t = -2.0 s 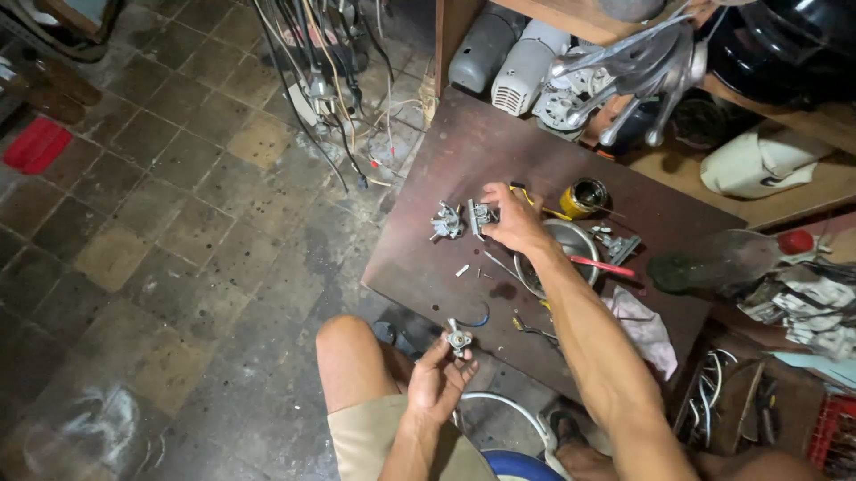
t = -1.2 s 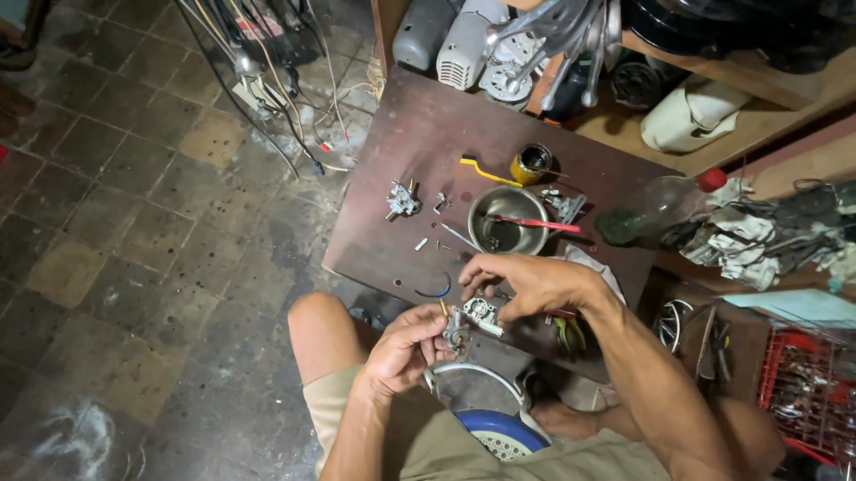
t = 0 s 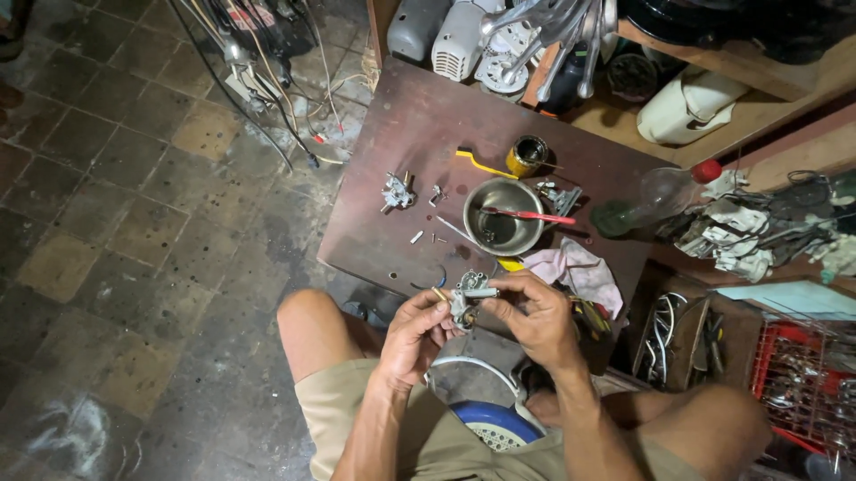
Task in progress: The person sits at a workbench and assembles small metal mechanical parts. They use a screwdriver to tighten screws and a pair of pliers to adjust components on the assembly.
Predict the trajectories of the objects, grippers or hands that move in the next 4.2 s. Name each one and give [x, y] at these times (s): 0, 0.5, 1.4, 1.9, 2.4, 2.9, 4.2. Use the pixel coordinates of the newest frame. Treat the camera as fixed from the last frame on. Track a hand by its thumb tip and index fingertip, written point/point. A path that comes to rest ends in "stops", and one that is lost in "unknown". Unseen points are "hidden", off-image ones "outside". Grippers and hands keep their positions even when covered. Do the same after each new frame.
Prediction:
small metal valve body with brass stem: [459, 310] [448, 305] [437, 295] [439, 299] [436, 303] [437, 302] [374, 290]
metal valve cover with flat bar: [477, 289] [497, 282] [497, 291] [495, 294] [485, 298] [477, 301] [415, 283]
left hand: [447, 305]/[455, 297] [435, 298]/[451, 288] [432, 291]/[442, 275] [477, 320]/[444, 283] [473, 317]/[433, 282] [474, 323]/[435, 288] [402, 298]/[373, 286]
right hand: [483, 302]/[488, 283] [518, 275]/[514, 269] [522, 284]/[515, 276] [517, 290]/[510, 281] [503, 303]/[499, 291] [483, 305]/[482, 294] [451, 275]/[458, 273]

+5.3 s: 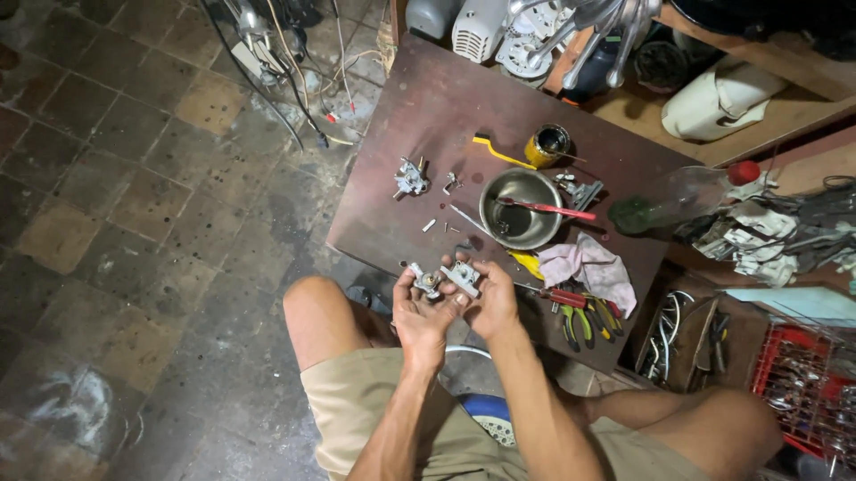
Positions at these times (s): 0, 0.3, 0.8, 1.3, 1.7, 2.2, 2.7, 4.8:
small metal valve body with brass stem: [425, 282] [422, 282] [418, 280] [387, 269] [403, 273] [462, 295] [454, 287] [397, 272]
metal valve cover with flat bar: [461, 278] [466, 278] [463, 283] [428, 264] [443, 279] [503, 313] [483, 299] [423, 285]
left hand: [468, 301]/[419, 269] [455, 294]/[411, 274] [450, 283]/[409, 269] [411, 269]/[385, 263] [426, 283]/[403, 269] [481, 312]/[463, 293] [484, 305]/[448, 272] [415, 282]/[392, 262]
right hand: [474, 262]/[458, 254] [468, 265]/[462, 255] [483, 261]/[469, 258] [497, 278]/[496, 273] [560, 283]/[559, 275] [490, 350]/[516, 295] [469, 327]/[493, 290] [465, 361]/[460, 354]

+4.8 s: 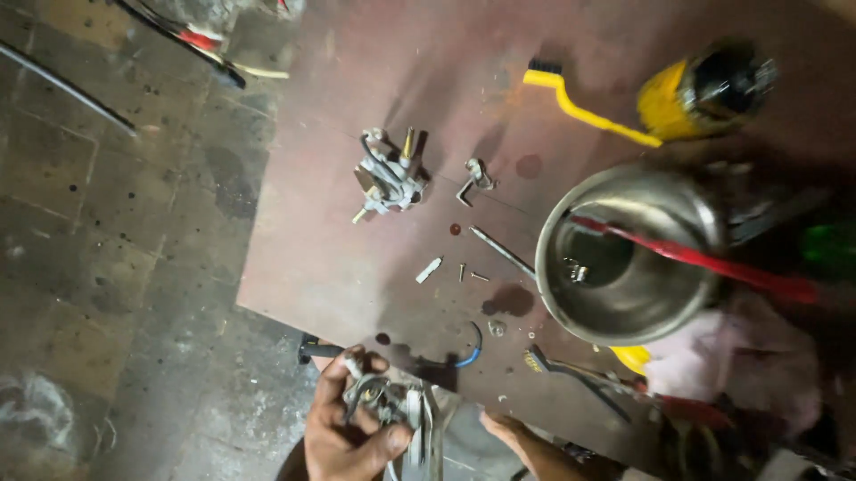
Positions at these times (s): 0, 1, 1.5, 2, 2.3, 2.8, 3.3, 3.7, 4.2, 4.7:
small metal valve body with brass stem: [372, 395] [379, 471] outside outside outside outside outside outside outside outside
metal valve cover with flat bar: [423, 428] outside outside outside outside outside outside outside outside outside
left hand: [405, 435]/[366, 358] outside/[369, 413] outside outside outside outside outside outside outside outside
right hand: [495, 455]/[486, 414] outside/[494, 479] outside outside outside outside outside outside outside [524, 447]/[523, 426]

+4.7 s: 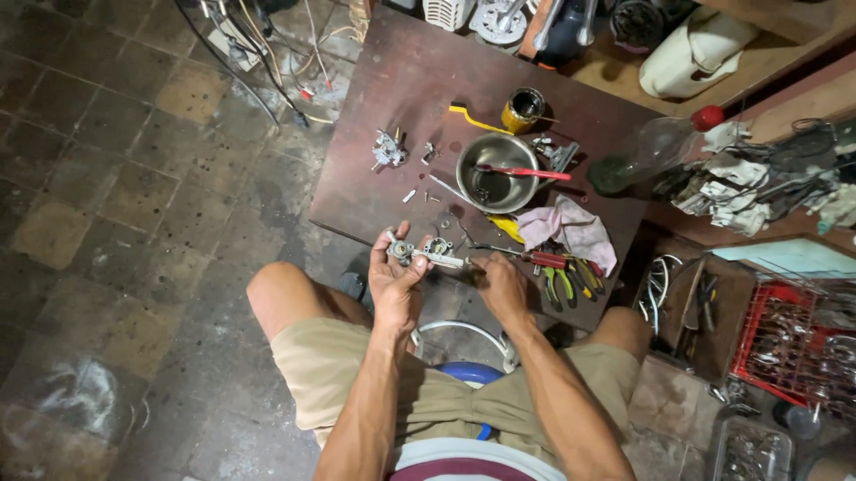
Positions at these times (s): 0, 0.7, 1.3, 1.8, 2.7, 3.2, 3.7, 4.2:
small metal valve body with brass stem: [400, 250] [411, 261] [432, 264] [430, 266] [412, 261] [390, 258] [400, 252] [410, 255]
metal valve cover with flat bar: [440, 254] [447, 274] [464, 281] [463, 283] [448, 275] [426, 267] [436, 262] [444, 263]
left hand: [424, 258]/[392, 233] [436, 277]/[406, 242] [459, 288]/[431, 243] [456, 289]/[428, 243] [435, 276]/[406, 239] [414, 272]/[384, 240] [424, 269]/[392, 236] [436, 271]/[404, 235]
right hand: [471, 276]/[470, 267] [488, 260]/[490, 255] [478, 285]/[480, 273] [466, 281]/[471, 273] [507, 237]/[506, 231] [445, 228]/[443, 221] [475, 259]/[485, 234] [456, 266]/[456, 264]

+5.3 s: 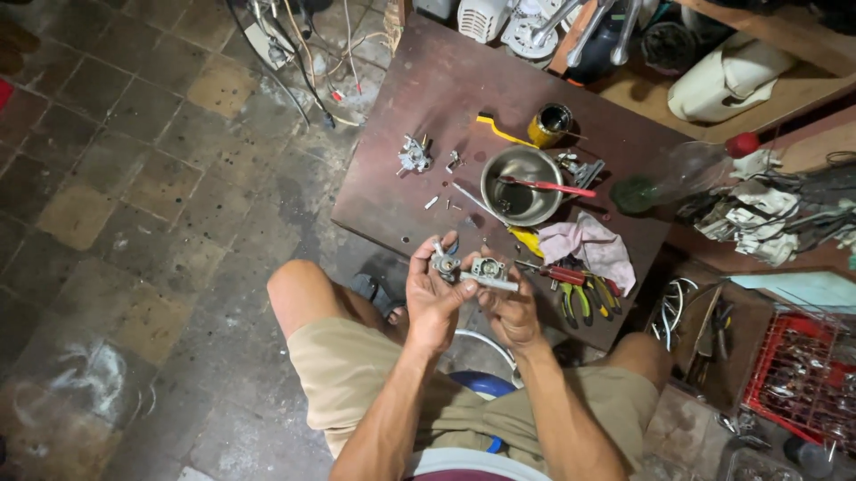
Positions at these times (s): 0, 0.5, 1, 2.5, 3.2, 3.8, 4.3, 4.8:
small metal valve body with brass stem: [445, 263] [456, 265] [448, 268] [466, 278] [473, 285] [476, 293] stops
metal valve cover with flat bar: [488, 275] [521, 269] [516, 275] [491, 288] [493, 294] [491, 298] [490, 300] [494, 295]
left hand: [475, 283]/[437, 241] [438, 263]/[450, 243] [432, 265]/[433, 241] [465, 279]/[458, 261] [471, 286]/[471, 271] [475, 290]/[474, 281] stops
right hand: [479, 295]/[487, 251] [515, 282]/[501, 253] [521, 286]/[497, 265] [488, 293]/[486, 285] [491, 308]/[497, 293] [488, 312]/[496, 292] [486, 312]/[494, 297] [486, 300]/[492, 292]

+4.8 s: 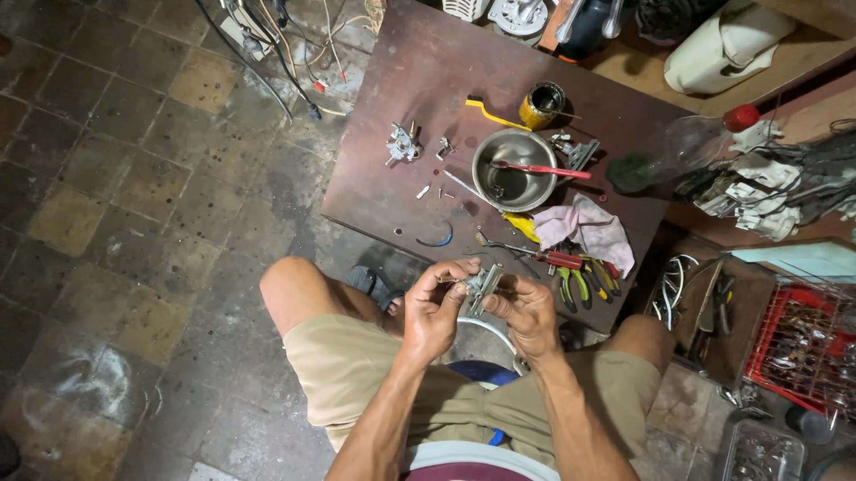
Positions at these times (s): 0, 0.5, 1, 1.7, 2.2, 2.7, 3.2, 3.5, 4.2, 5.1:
small metal valve body with brass stem: [471, 286] [477, 289] [475, 286] [472, 285] [471, 277] [445, 276] [408, 264] [409, 258] [435, 257] [454, 266]
metal valve cover with flat bar: [486, 286] [491, 290] [489, 288] [491, 288] [490, 278] [464, 278] [415, 252] [403, 250] [429, 248] [451, 256]
small screw: [448, 195] [448, 195] [448, 195] [448, 195] [448, 195] [448, 195] [448, 195] [446, 212] [442, 255] [472, 264]
left hand: [466, 283]/[464, 278] [470, 286]/[470, 286] [468, 285]/[468, 285] [472, 285]/[469, 279] [470, 287]/[447, 265] [466, 295]/[451, 288] [421, 259]/[405, 263] [405, 257]/[393, 263] [430, 254]/[419, 257] [453, 265]/[439, 263]
right hand: [477, 292]/[483, 283] [486, 304]/[492, 291] [483, 298]/[492, 293] [486, 294]/[486, 285] [493, 277]/[488, 289] [462, 279]/[458, 287] [444, 214]/[449, 211] [454, 207]/[450, 203] [450, 262]/[447, 253] [471, 270]/[473, 262]

